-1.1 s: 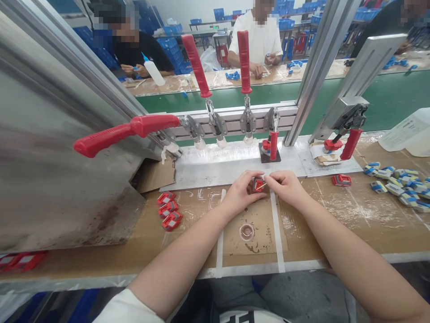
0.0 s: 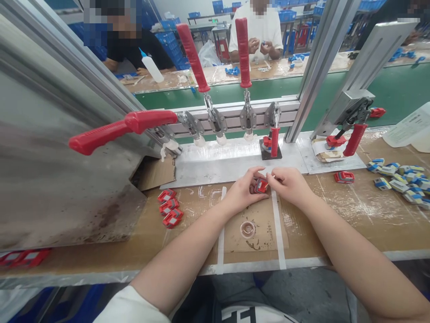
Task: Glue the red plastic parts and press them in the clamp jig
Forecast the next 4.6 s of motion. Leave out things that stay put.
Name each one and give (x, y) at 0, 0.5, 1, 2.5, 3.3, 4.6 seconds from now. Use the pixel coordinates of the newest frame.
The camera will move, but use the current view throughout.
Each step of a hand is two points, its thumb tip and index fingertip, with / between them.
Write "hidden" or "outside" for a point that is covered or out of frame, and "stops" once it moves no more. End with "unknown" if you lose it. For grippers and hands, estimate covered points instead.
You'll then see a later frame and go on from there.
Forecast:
thin glue applicator stick: (265, 177) (265, 179) (263, 177) (245, 228) (251, 225) (251, 225)
blue and white plastic part: hidden hidden hidden hidden (377, 180) (271, 179)
right hand: (268, 176)/(281, 185) (268, 173)/(283, 183) (268, 177)/(282, 187) (243, 233)/(257, 227) (379, 185)/(374, 178) (273, 186)/(265, 174)

